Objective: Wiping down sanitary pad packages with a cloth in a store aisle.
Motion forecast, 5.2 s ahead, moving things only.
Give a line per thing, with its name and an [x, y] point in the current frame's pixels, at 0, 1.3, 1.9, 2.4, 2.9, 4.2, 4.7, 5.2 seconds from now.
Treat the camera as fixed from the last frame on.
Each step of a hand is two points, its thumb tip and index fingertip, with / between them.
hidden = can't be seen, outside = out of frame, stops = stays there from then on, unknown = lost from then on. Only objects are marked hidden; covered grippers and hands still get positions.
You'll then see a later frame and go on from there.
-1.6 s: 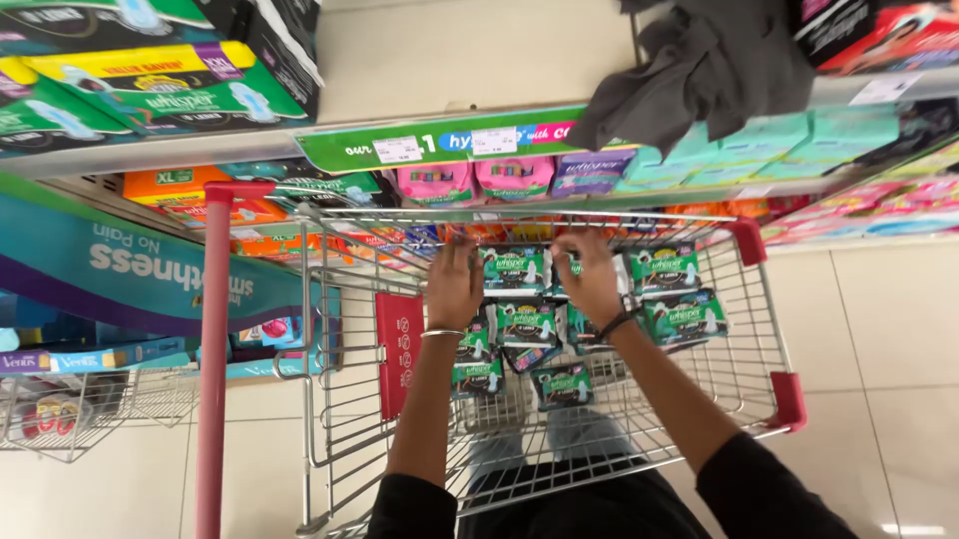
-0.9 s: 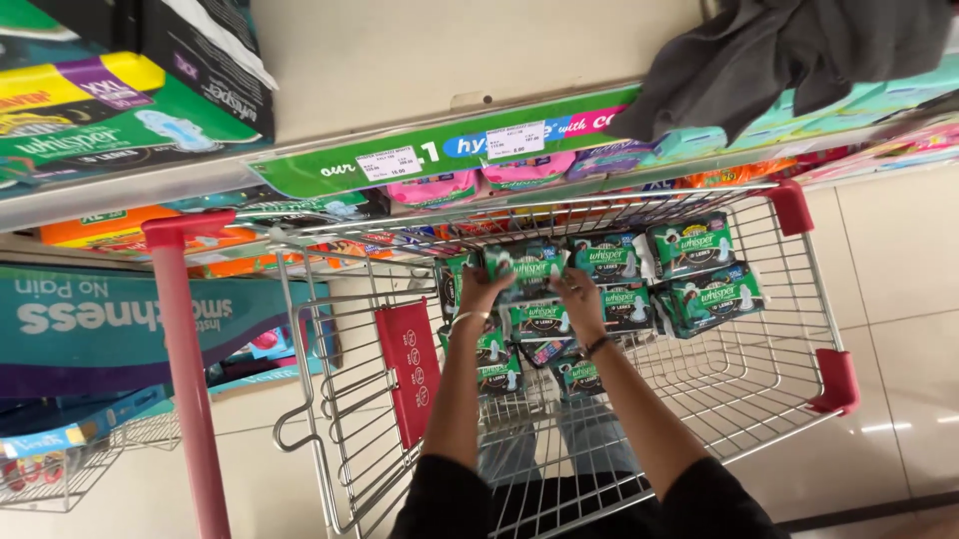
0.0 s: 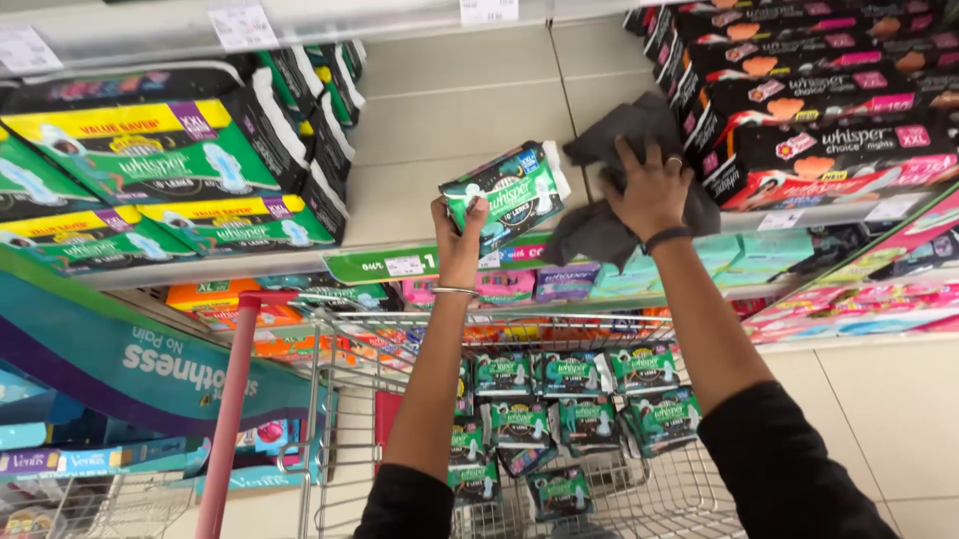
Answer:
dark gray cloth: [629, 172] [590, 181] [564, 172] [562, 180] [537, 183] [650, 189] stops
green and black Whisper pad pack: [505, 195] [542, 190] [496, 205] [481, 209] [501, 248] [501, 158] stops
left hand: [480, 203]/[464, 196] [577, 239]/[517, 153] [466, 230]/[503, 199] [430, 224]/[474, 193] [531, 265]/[522, 267] [486, 191]/[444, 145] [489, 190]/[466, 151] [492, 192]/[461, 145]
right hand: [604, 182]/[621, 140] [600, 197]/[585, 182] [567, 210]/[564, 158] [563, 230]/[564, 192] [541, 230]/[506, 199] [526, 182]/[532, 166] [536, 196]/[559, 156] [538, 187]/[558, 139]

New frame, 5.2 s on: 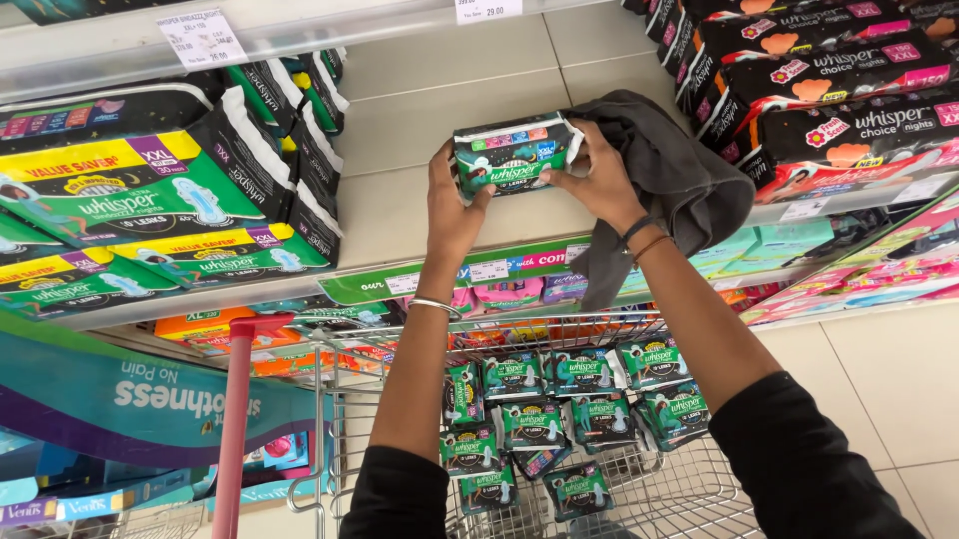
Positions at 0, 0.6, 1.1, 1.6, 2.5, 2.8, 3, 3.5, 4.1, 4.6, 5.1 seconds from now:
dark gray cloth: [667, 177] [667, 177] [667, 177] [667, 177] [667, 177] [667, 177] [667, 177] [643, 189] [583, 169] [583, 229] [591, 305]
green and black Whisper pad pack: [514, 157] [516, 154] [513, 150] [498, 110] stops
green and black Whisper pad pack: [512, 374] [512, 374] [512, 374] [512, 374] [515, 398] [508, 394] [510, 400] [499, 205] [501, 208] [526, 195] [533, 199]
left hand: [493, 188]/[455, 139] [494, 193]/[451, 147] [489, 197]/[441, 150] [498, 249]/[469, 209] [496, 399]/[477, 389] [491, 405]/[473, 398] [496, 414]/[471, 400] [483, 239]/[447, 201] [501, 207]/[476, 191] [506, 216]/[460, 183] [557, 238]/[486, 164]
right hand: [542, 179]/[561, 123] [546, 175]/[571, 123] [548, 177]/[576, 125] [608, 251]/[584, 210] [524, 400]/[549, 383] [517, 397]/[538, 387] [533, 403]/[550, 385] [611, 138]/[638, 77] [542, 199]/[532, 150] [627, 161]/[621, 128] [608, 192]/[568, 177]

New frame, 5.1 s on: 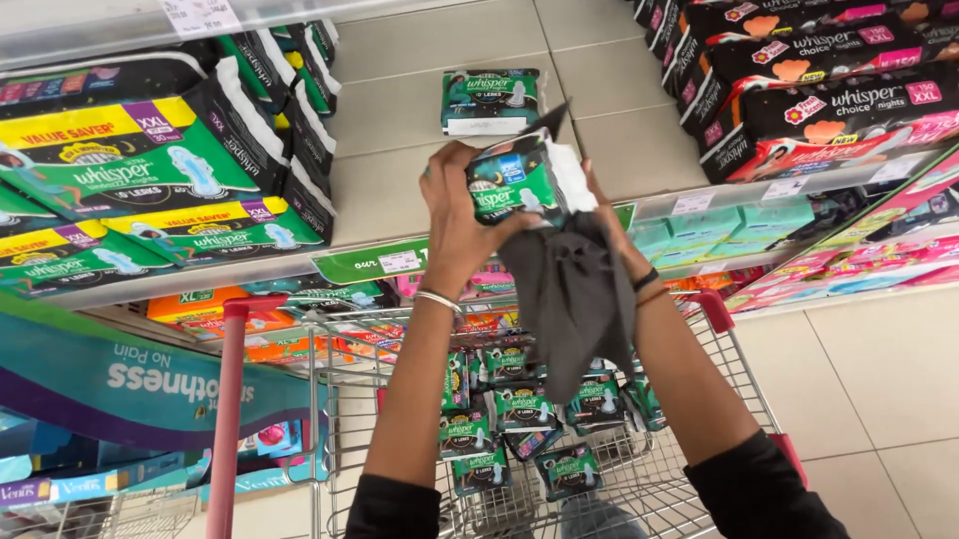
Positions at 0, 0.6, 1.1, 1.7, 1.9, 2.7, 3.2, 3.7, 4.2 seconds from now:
dark gray cloth: [575, 284] [654, 167] [658, 156] stops
green and black Whisper pad pack: [491, 102] [491, 102] [472, 89] [471, 85] [468, 85] [512, 48] [522, 47] [523, 53] [504, 91]
green and black Whisper pad pack: [521, 181] [492, 166] [483, 160] [484, 145] [489, 143] stops
left hand: [543, 219]/[476, 146] [485, 191]/[474, 139] [481, 188]/[441, 145] [479, 166]/[430, 127] [490, 165]/[433, 122] [482, 181]/[450, 132] [484, 181]/[453, 134] [484, 182]/[455, 137] [484, 181]/[450, 127]
right hand: [593, 178]/[556, 165] [599, 140]/[627, 98] [501, 137]/[506, 55] [533, 118]/[503, 95] [514, 118]/[505, 108] [528, 46]/[559, 6] [580, 33]/[545, 55] [555, 82]/[556, 67] [544, 123]/[542, 84]

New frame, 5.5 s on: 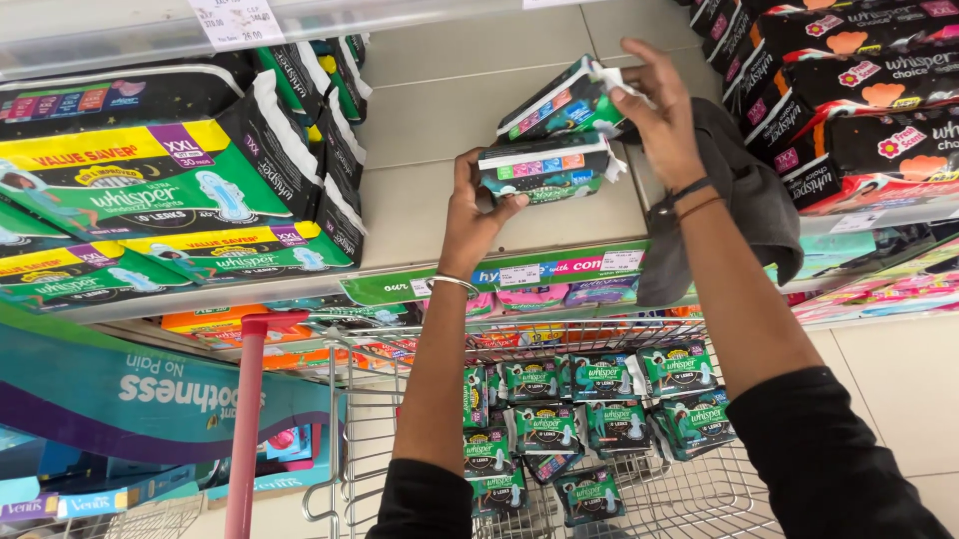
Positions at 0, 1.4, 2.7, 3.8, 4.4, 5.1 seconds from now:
green and black Whisper pad pack: [566, 105] [519, 61] [527, 78] [528, 63] [508, 59] [508, 12]
green and black Whisper pad pack: [545, 171] [527, 117] [518, 131] [532, 117] [516, 99] [510, 5]
left hand: [528, 197]/[493, 152] [454, 58]/[444, 61] [441, 76]/[443, 62] [516, 140]/[466, 77] [489, 129]/[458, 67] [480, 34]/outside
right hand: [615, 94]/[627, 45] [546, 144]/[568, 90] [562, 52]/[596, 31] [561, 156]/[577, 74] [540, 131]/[549, 67] [530, 38]/outside

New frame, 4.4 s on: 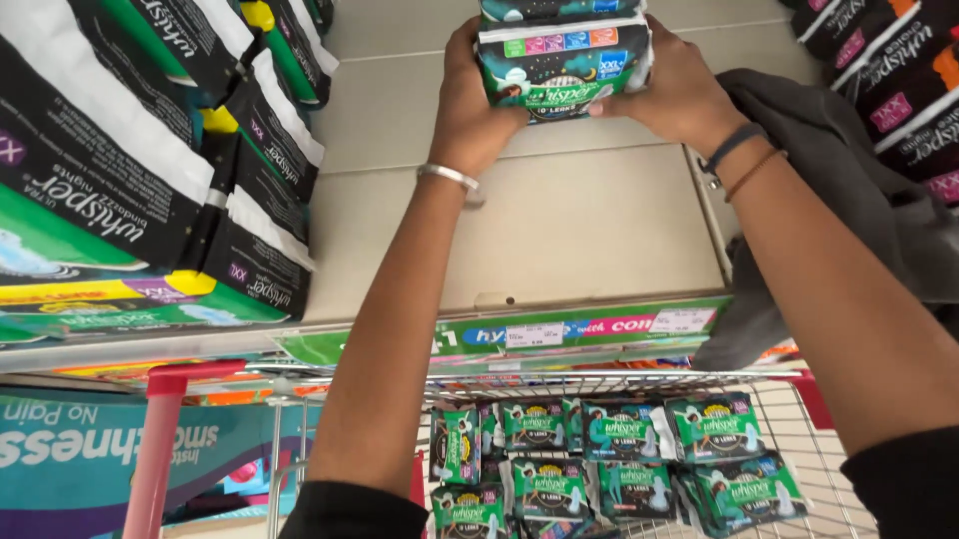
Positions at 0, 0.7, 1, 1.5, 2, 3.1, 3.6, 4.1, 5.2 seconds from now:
green and black Whisper pad pack: [557, 7] outside outside outside outside hidden hidden hidden hidden
green and black Whisper pad pack: [562, 67] outside outside outside outside outside outside outside outside
left hand: [522, 108]/[486, 16] outside outside outside [519, 33]/outside outside outside outside [611, 137]/[606, 101]
right hand: [591, 113]/[613, 23] outside outside outside [612, 30]/outside outside outside outside [655, 162]/[676, 108]

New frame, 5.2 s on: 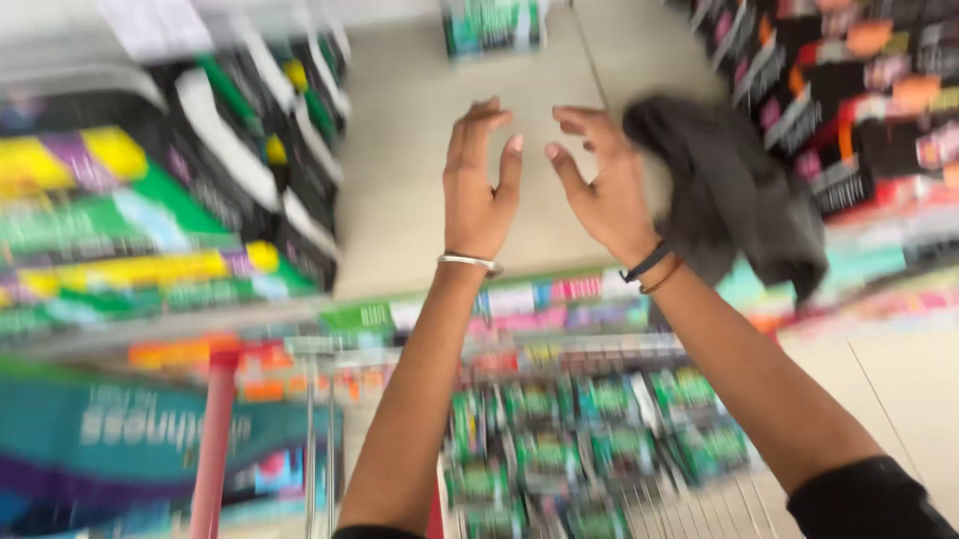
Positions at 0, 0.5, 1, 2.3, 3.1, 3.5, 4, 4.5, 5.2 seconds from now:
dark gray cloth: [727, 187] [727, 187] [727, 187] [727, 187] [583, 234] [610, 199] [571, 244] [568, 268] [691, 235]
green and black Whisper pad pack: [607, 400] [607, 400] [607, 400] [547, 218] [516, 202] [534, 199] [522, 162] [492, 192] [525, 156]
left hand: [514, 141]/[507, 116] [552, 424]/[550, 405] [584, 443]/[565, 401] [526, 269]/[488, 223] [511, 220]/[490, 198] [493, 234]/[455, 193] [559, 219]/[492, 149] [465, 231]/[522, 214] [526, 211]/[550, 114]
right hand: [549, 157]/[556, 118] [594, 423]/[592, 405] [609, 427]/[614, 431] [694, 237]/[740, 201] [587, 199]/[579, 144] [651, 183]/[656, 131] [595, 276]/[587, 238] [598, 333]/[582, 337] [560, 184]/[577, 121]

